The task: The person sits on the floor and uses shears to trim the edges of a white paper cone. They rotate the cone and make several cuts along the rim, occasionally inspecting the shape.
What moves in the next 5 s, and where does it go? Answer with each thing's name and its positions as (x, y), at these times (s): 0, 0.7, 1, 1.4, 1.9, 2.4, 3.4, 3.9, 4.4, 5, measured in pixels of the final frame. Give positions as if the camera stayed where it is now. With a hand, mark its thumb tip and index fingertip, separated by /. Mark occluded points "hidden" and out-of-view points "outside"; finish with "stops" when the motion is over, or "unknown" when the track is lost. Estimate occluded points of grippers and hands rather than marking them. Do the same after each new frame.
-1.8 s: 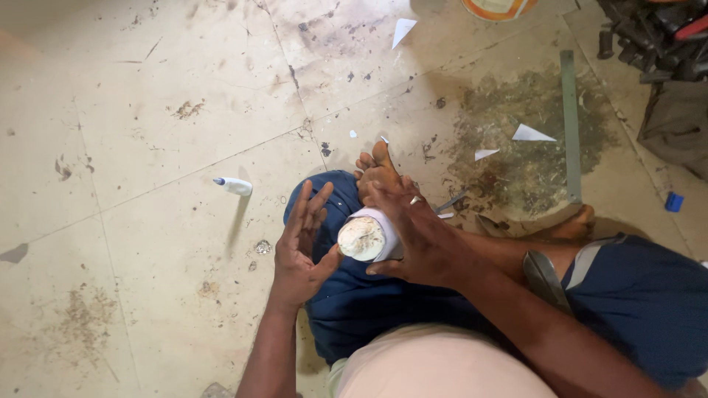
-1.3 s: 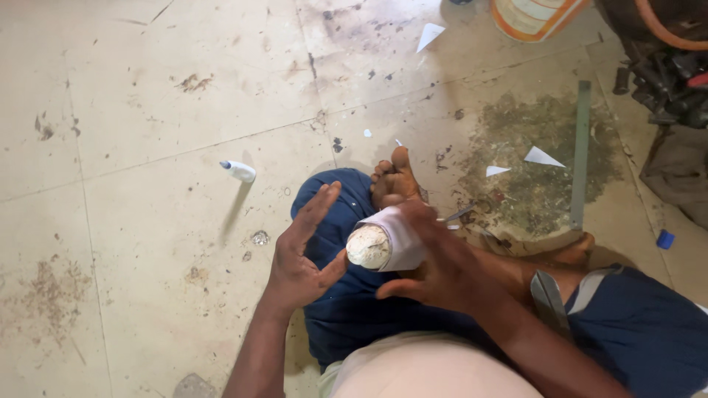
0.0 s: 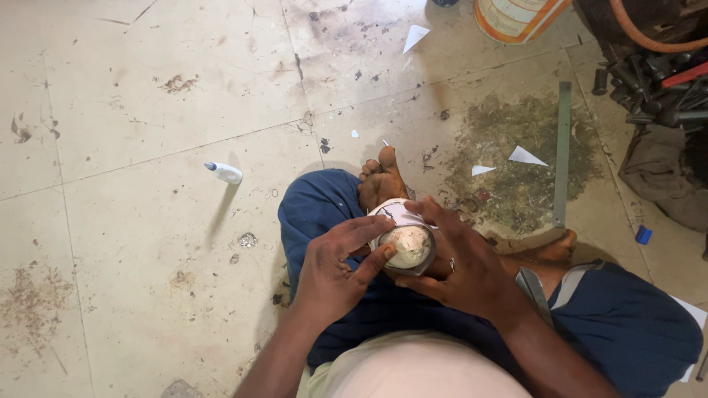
white paper cone: (400, 219) (407, 219) (404, 222) (372, 268) (406, 273) (486, 315) (540, 186) (568, 140) (637, 110) (589, 94)
white plaster cone mold: (405, 243) (410, 241) (402, 243) (337, 258) stops
red-handled metal shears: (533, 294) (533, 294) (533, 294) (533, 294) (533, 294) (533, 294) (533, 294) (626, 364) (560, 279) (571, 283)
left hand: (392, 250)/(391, 222) (391, 252)/(397, 227) (385, 252)/(386, 223) (345, 263)/(331, 193) (331, 250)/(328, 196) (465, 334)/(479, 273) (498, 173)/(505, 184) (527, 127)/(538, 143) (575, 95)/(589, 115) (557, 116)/(548, 108)
right hand: (399, 284)/(428, 201) (423, 283)/(424, 275) (413, 283)/(407, 283) (402, 310)/(417, 305) (465, 292)/(468, 289) (517, 282)/(484, 257) (556, 390)/(561, 387) (543, 371)/(545, 349) (526, 346)/(524, 318) (527, 343)/(522, 316)

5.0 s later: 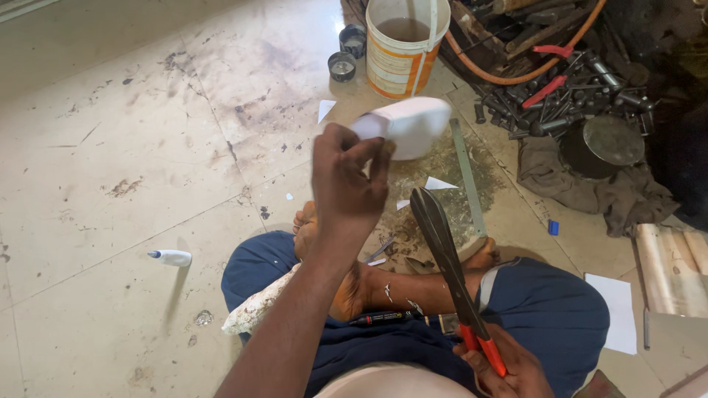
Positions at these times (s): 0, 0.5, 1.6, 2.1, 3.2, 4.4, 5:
white paper cone: (407, 127) (416, 157) (385, 135) (423, 162) (436, 169) (424, 168) (428, 179)
red-handled metal shears: (454, 276) (459, 278) (458, 281) (448, 284) (439, 281) (428, 279) (423, 282)
left hand: (392, 147)/(386, 143) (381, 147)/(386, 163) (377, 166)/(357, 120) (384, 161)/(394, 146) (402, 187)/(402, 156) (388, 186)/(393, 158) (386, 192)/(399, 168)
right hand: (469, 349)/(463, 324) (469, 352)/(465, 325) (472, 356)/(469, 331) (472, 365)/(465, 335) (466, 361)/(458, 348) (459, 361)/(451, 337) (457, 356)/(461, 339)

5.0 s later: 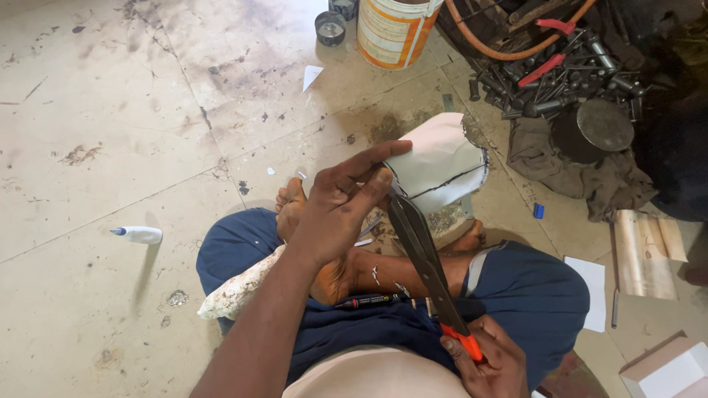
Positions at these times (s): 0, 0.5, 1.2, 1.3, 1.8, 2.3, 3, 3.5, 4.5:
white paper cone: (437, 163) (448, 162) (435, 150) (438, 152) (441, 157) (445, 159) (437, 146) (418, 133) (379, 214)
red-handled metal shears: (433, 279) (445, 283) (444, 281) (443, 282) (438, 284) (437, 285) (438, 277) (438, 278) (462, 320)
left hand: (389, 176)/(404, 149) (402, 176)/(416, 150) (401, 182)/(414, 151) (401, 184)/(413, 154) (399, 189)/(414, 161) (403, 186)/(420, 160) (397, 172)/(400, 135) (379, 151)/(390, 134) (349, 269)/(371, 240)
right hand: (446, 341)/(451, 324) (459, 349)/(453, 330) (461, 347)/(452, 324) (459, 348)/(450, 323) (449, 348)/(442, 327) (448, 349)/(443, 340) (444, 343)/(439, 323) (447, 344)/(442, 327) (486, 394)/(496, 387)

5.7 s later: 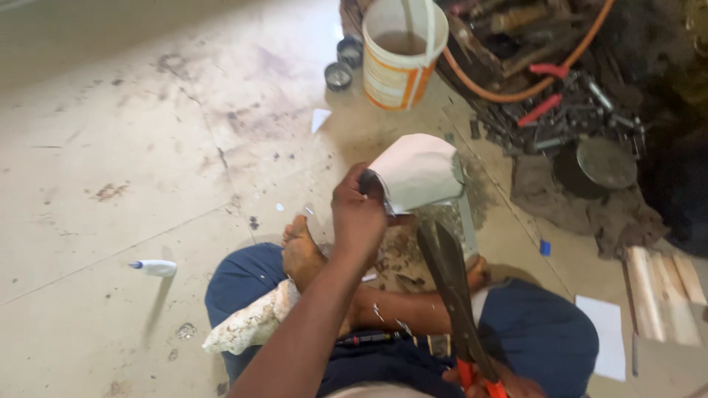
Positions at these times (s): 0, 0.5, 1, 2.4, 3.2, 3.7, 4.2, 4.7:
white paper cone: (415, 172) (436, 179) (446, 187) (441, 199) (462, 206) (465, 203) (466, 208) (468, 215)
red-handled metal shears: (458, 304) (456, 311) (457, 312) (440, 313) (457, 315) (465, 317) stops
left hand: (381, 178)/(389, 166) (388, 193)/(398, 169) (393, 205)/(405, 179) (400, 209)/(390, 167) (417, 214)/(439, 196) (421, 220)/(440, 215) (419, 219)/(432, 193) (426, 226)/(441, 208)
right hand: (452, 363)/(452, 344) outside outside (450, 377)/(453, 348) (457, 379)/(467, 363) (469, 387)/(467, 362) (469, 382)/(471, 358) (467, 391)/(468, 364)

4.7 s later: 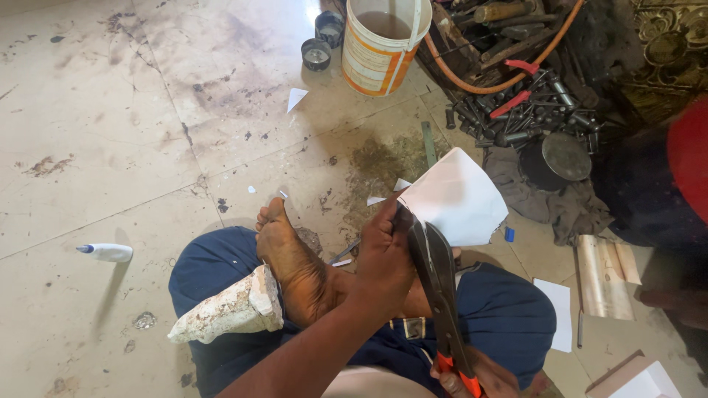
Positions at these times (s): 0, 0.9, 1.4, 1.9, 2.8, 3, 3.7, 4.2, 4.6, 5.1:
white paper cone: (455, 200) (448, 193) (454, 202) (471, 215) (464, 209) (462, 211) (454, 191) (456, 183) (464, 186) (470, 198)
red-handled metal shears: (441, 300) (438, 299) (439, 304) (452, 316) (453, 312) (450, 311) (455, 303) (441, 298) (447, 302) (454, 303)
left hand: (414, 210)/(428, 193) (406, 204)/(422, 176) (412, 221)/(426, 184) (416, 226)/(438, 186) (414, 225)/(435, 181) (419, 224)/(436, 179) (414, 214)/(411, 182) (417, 192)/(436, 177) (418, 196)/(440, 183) (423, 206)/(445, 207)
right hand: (443, 370)/(442, 344) (431, 364)/(436, 347) (435, 364)/(447, 353) (447, 367)/(450, 341) (441, 370)/(444, 339) (439, 369)/(443, 349) (437, 357)/(437, 346) (432, 360)/(442, 347) (436, 361)/(446, 342) (452, 377)/(449, 337)

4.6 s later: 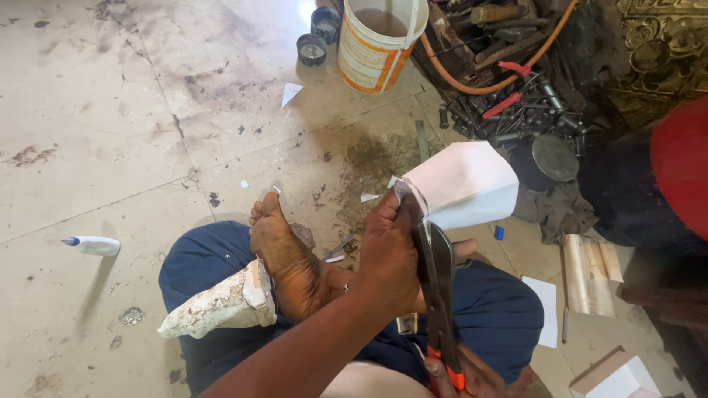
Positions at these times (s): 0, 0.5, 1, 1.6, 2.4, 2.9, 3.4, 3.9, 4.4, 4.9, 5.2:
white paper cone: (460, 186) (465, 197) (469, 208) (464, 201) (446, 199) (453, 204) (454, 193) (464, 199) (465, 208) (402, 218) (393, 237)
red-handled metal shears: (438, 300) (444, 301) (446, 300) (446, 296) (433, 297) (435, 302) (436, 301) (443, 302) (447, 302) (475, 303) (520, 322)
left hand: (415, 195)/(437, 183) (418, 205)/(440, 206) (424, 214)/(445, 215) (418, 208)/(438, 205) (408, 197)/(430, 189) (411, 196)/(434, 196) (410, 196)/(433, 196) (417, 206)/(440, 209) (420, 216)/(442, 214) (387, 233)/(398, 218) (383, 259)/(378, 232)
right hand: (427, 357)/(437, 339) (442, 374)/(439, 335) (438, 371)/(441, 334) (436, 366)/(445, 332) (429, 360)/(436, 344) (431, 364)/(432, 343) (439, 367)/(438, 336) (440, 367)/(438, 338) (440, 368)/(438, 339) (468, 373)/(461, 354) (492, 375)/(490, 338)

